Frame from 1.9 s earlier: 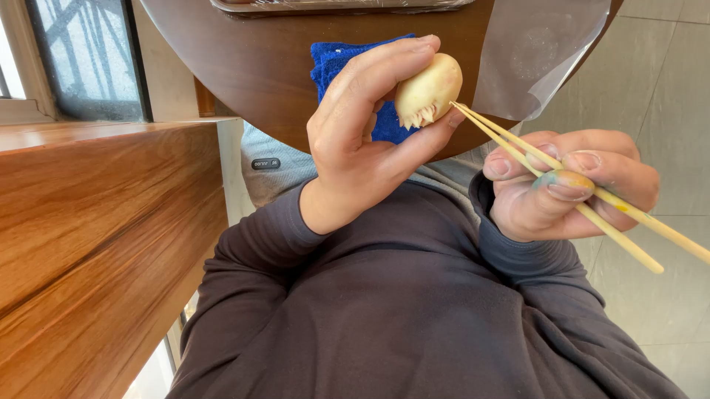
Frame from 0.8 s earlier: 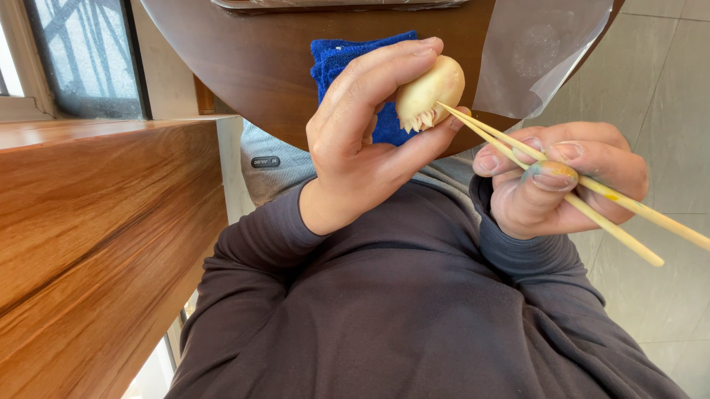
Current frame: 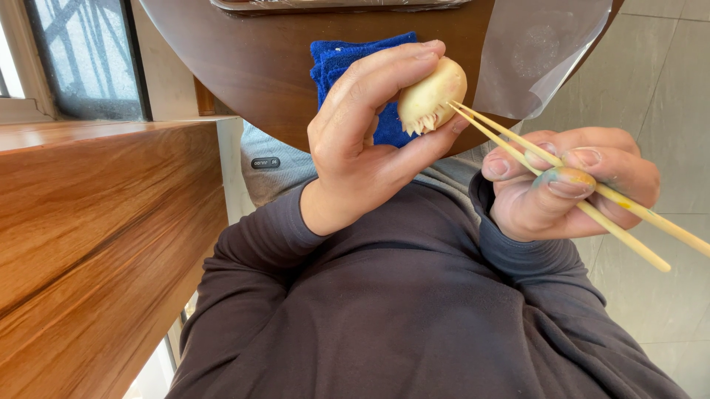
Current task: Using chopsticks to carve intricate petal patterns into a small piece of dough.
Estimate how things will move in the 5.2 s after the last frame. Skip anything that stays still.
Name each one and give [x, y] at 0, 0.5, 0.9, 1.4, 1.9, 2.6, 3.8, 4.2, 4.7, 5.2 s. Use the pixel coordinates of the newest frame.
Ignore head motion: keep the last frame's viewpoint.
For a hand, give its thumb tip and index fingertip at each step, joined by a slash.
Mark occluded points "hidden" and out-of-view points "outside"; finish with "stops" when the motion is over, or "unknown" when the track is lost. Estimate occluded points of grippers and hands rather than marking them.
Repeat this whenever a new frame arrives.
pale dough ball with red filling: [432, 95] [433, 95] [431, 96] [430, 111] [397, 60] [421, 64] [421, 69] [421, 70] stops
pair of wooden chopsticks: [575, 185] [570, 184] [567, 182] [587, 145] [582, 117] [585, 125] [572, 164] stops
left hand: [467, 106]/[428, 62] [466, 105]/[431, 64] [464, 108]/[428, 65] [465, 143]/[426, 81] [422, 80]/[391, 32] [440, 82]/[416, 24] [446, 82]/[415, 38] [447, 83]/[415, 40] [451, 88]/[414, 47] [452, 91]/[415, 50]
right hand: [579, 172]/[580, 156] [568, 173]/[570, 155] [560, 173]/[563, 155] [514, 108]/[509, 117] [536, 75]/[531, 91] [581, 96]/[552, 113] [548, 130]/[550, 126] [546, 127]/[544, 122] [553, 120]/[530, 133] [555, 114]/[521, 136]

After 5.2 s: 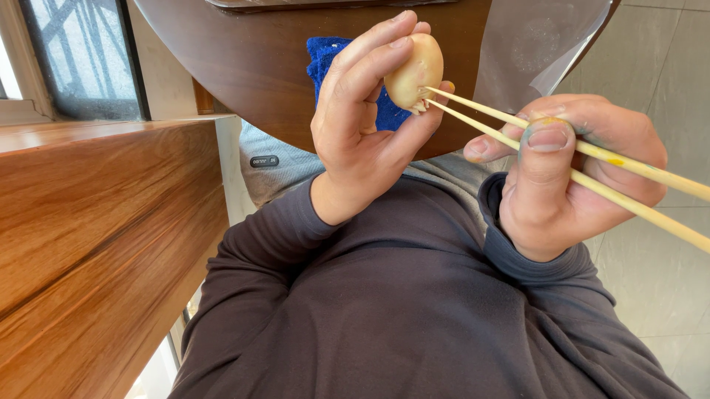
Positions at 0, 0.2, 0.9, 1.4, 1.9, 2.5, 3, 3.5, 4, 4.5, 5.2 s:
pale dough ball with red filling: [414, 72] [414, 73] [416, 75] [418, 76] [420, 78] [422, 80] [421, 79] [421, 78] [420, 77] [419, 78] [428, 91]
pair of wooden chopsticks: [571, 158] [571, 159] [574, 162] [575, 162] [576, 165] [577, 163] [578, 165] [578, 166] [576, 170] [575, 171] [584, 148]
left hand: [447, 88]/[408, 46] [449, 88]/[407, 50] [451, 90]/[410, 53] [451, 90]/[411, 52] [451, 90]/[416, 56] [452, 91]/[417, 57] [448, 90]/[417, 56] [446, 88]/[415, 56] [447, 89]/[414, 54] [446, 91]/[415, 53] [450, 120]/[431, 49]
right hand: [551, 110]/[517, 132] [549, 111]/[517, 130] [551, 123]/[548, 124] [553, 119]/[536, 127] [561, 122]/[523, 141] [566, 115]/[515, 149] [560, 120]/[536, 144] [564, 117]/[529, 147] [563, 131]/[529, 145] [565, 136]/[554, 135] [642, 137]/[610, 134]

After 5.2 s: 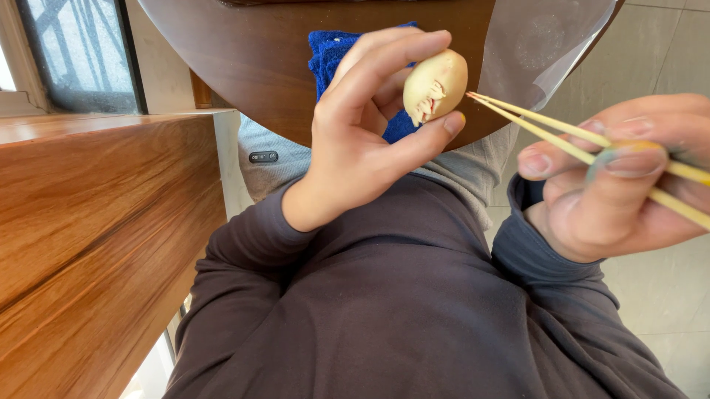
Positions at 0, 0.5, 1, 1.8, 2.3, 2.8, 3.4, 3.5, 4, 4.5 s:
pale dough ball with red filling: [435, 88] [444, 112] [448, 123] [451, 130] stops
pair of wooden chopsticks: [593, 149] [599, 135] [595, 145] [595, 149] [592, 151] stops
left hand: [457, 118]/[440, 45] [448, 149]/[450, 65] [451, 155]/[460, 84] [451, 163]/[461, 95] [451, 166]/[462, 95] [450, 164]/[462, 93] [452, 169]/[463, 99] [451, 171]/[463, 100] [451, 165]/[463, 93] [453, 167]/[463, 94]
right hand: [654, 138]/[619, 134] [667, 126]/[628, 115] [647, 138]/[615, 129] [640, 143]/[613, 140] [633, 147]/[610, 142] [642, 150]/[608, 142] [626, 147]/[603, 144] [628, 142]/[606, 141] [642, 155]/[603, 148] [633, 149]/[605, 145]

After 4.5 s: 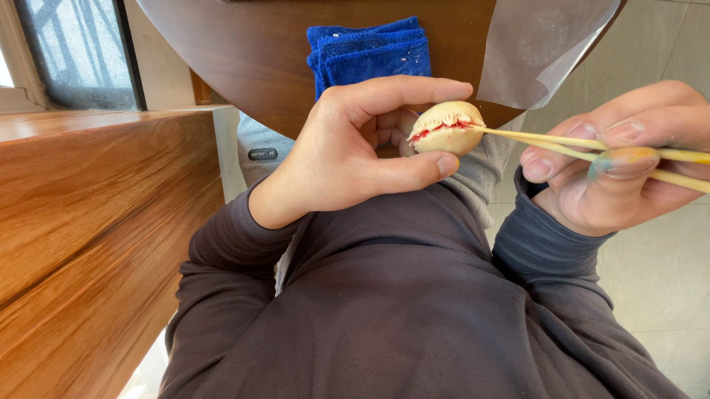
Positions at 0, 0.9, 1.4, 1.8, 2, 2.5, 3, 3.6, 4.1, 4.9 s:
pale dough ball with red filling: [448, 129] [448, 128] [446, 126] [447, 128] [446, 130] [446, 129] [445, 132] [444, 129] [373, 61] [333, 41]
pair of wooden chopsticks: [592, 150] [589, 160] [583, 162] [580, 161] [581, 161] [585, 169] [577, 165] [584, 162] [555, 38] [520, 25]
left hand: [455, 164]/[465, 90] [458, 163]/[469, 91] [459, 159]/[469, 91] [459, 161]/[469, 93] [460, 162]/[470, 95] [460, 160]/[470, 98] [463, 163]/[475, 101] [458, 156]/[469, 95] [360, 65]/[380, 39] [323, 50]/[331, 21]
right hand: [640, 146]/[610, 142] [630, 151]/[604, 154] [620, 166]/[593, 152] [616, 161]/[594, 150] [607, 160]/[598, 151] [628, 174]/[598, 159] [602, 160]/[587, 155] [628, 157]/[602, 147] [528, 17]/[520, 33] [496, 8]/[490, 20]

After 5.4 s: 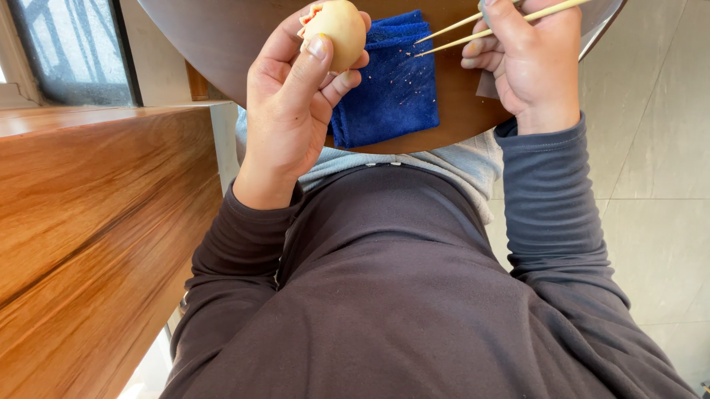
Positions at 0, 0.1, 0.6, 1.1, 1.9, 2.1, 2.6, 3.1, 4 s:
pale dough ball with red filling: [334, 34] [334, 35] [335, 37] [337, 38] [341, 40] [342, 40] [339, 38] [343, 40] [389, 56]
pair of wooden chopsticks: [503, 21] [506, 21] [492, 31] [500, 31] [514, 28] [481, 22] [495, 37] [509, 33] [576, 53]
left hand: [322, 43]/[331, 14] [323, 43]/[329, 14] [325, 48]/[327, 15] [328, 49]/[332, 16] [332, 54]/[334, 16] [332, 51]/[334, 16] [331, 49]/[333, 16] [335, 54]/[336, 14] [382, 74]/[384, 22]
right hand: outside/[487, 8] outside/[492, 6] [472, 9]/[474, 26] [479, 22]/[476, 23] [493, 20]/[489, 26] [481, 5]/[478, 12] [483, 19]/[482, 33] [491, 16]/[491, 27] [502, 27]/[504, 42]

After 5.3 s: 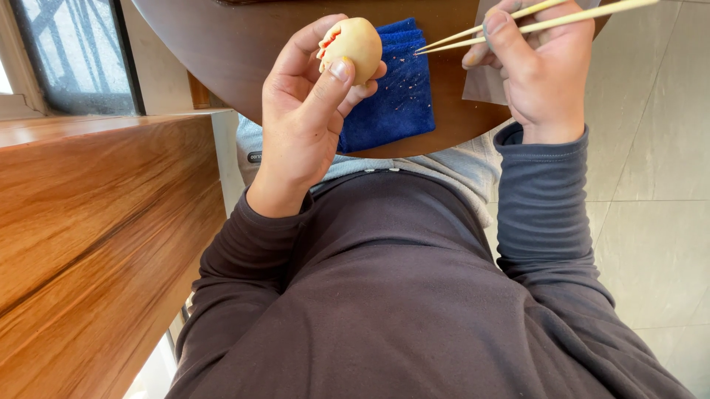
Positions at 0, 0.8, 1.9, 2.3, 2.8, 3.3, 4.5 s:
pale dough ball with red filling: [351, 50] [353, 48] [352, 46] [349, 46] [360, 50] [424, 96] [365, 32]
pair of wooden chopsticks: [528, 21] [519, 29] [547, 29] [524, 51] [568, 31] [533, 43] hidden
left hand: [347, 65]/[342, 22] [349, 63]/[344, 21] [349, 61]/[341, 17] [347, 61]/[340, 17] [358, 68]/[351, 21] [408, 141]/[415, 44] [365, 54]/[351, 8]
right hand: [488, 12]/[490, 24] [494, 16]/[496, 24] [498, 27]/[495, 27] [478, 46]/[485, 42] [511, 12]/[516, 15] [443, 57]/[446, 64] unknown

